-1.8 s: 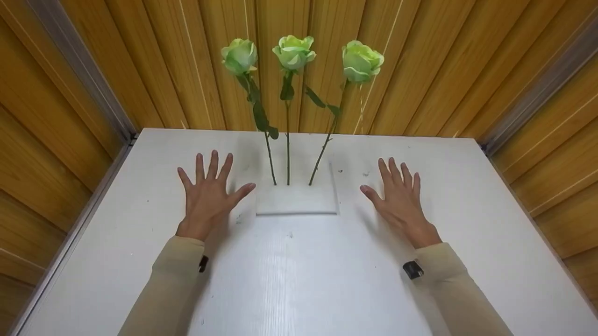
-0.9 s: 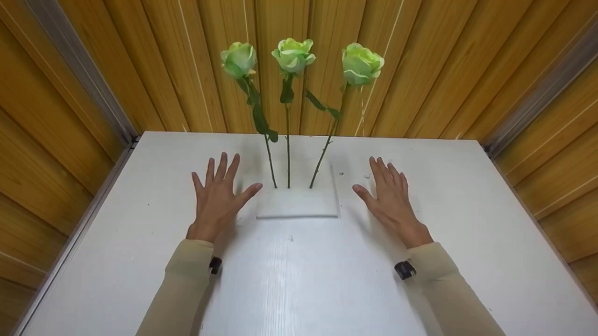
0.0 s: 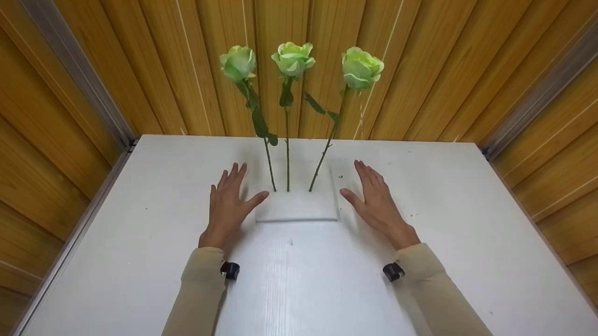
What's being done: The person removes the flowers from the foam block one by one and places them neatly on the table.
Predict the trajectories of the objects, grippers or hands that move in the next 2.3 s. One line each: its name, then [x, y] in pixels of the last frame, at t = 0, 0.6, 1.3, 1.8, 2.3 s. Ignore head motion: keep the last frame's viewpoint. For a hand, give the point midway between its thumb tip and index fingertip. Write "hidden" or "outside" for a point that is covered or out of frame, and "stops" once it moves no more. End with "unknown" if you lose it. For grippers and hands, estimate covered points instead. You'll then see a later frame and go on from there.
right hand: [354, 179] [346, 177] [333, 176] [326, 180] [319, 184]

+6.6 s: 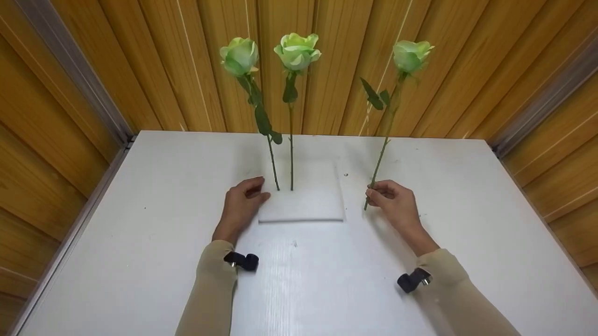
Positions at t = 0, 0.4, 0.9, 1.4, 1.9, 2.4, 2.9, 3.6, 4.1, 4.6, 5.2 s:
pale green rose with leafy side sprig: [392, 120] [394, 133] [389, 148] [384, 158] [379, 165] [375, 170] [371, 172] [361, 176] stops
right hand: [372, 194] [382, 205] [386, 215] [386, 220] [387, 223] [386, 225] [385, 225] [383, 227] [382, 228] [379, 212] [351, 198]

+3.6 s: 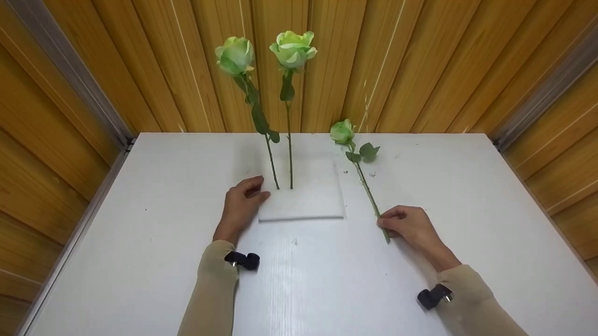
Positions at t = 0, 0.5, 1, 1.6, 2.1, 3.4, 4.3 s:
right hand: [384, 224] [383, 224] [379, 209] [351, 195] [326, 188] [298, 181] [295, 182]

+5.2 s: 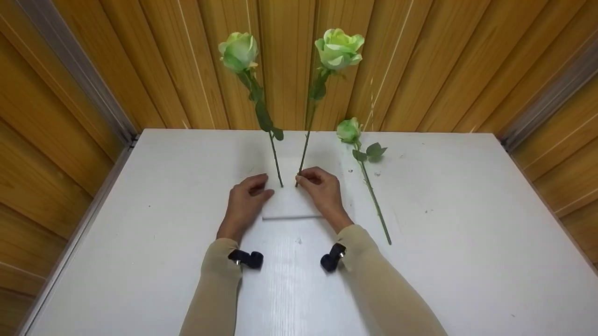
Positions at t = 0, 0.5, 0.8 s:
pale green rose with wide open bloom: [315, 105] [335, 103] [342, 99]

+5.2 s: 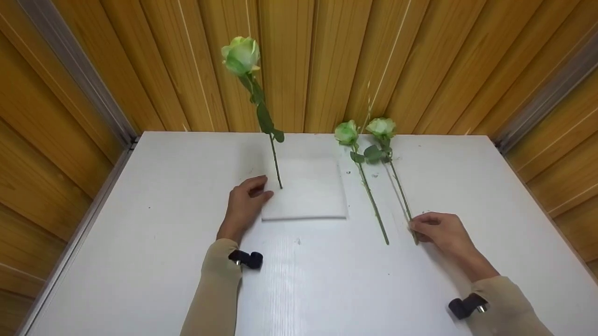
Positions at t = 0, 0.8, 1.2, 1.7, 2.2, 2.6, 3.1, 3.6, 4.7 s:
right hand: [416, 228] [414, 226] [412, 226] [410, 207] [381, 196] [357, 190] [330, 187] [313, 185] [286, 182]

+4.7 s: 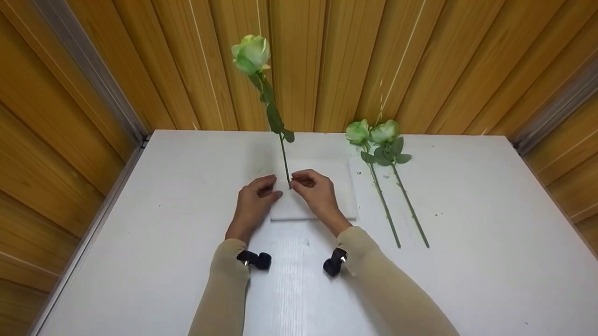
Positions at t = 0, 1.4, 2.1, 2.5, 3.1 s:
pale green rose with many leaves: [273, 110] [286, 108] [301, 106] [313, 104] [323, 96]
right hand: [296, 182] [293, 182] [295, 180] [296, 179] [308, 175]

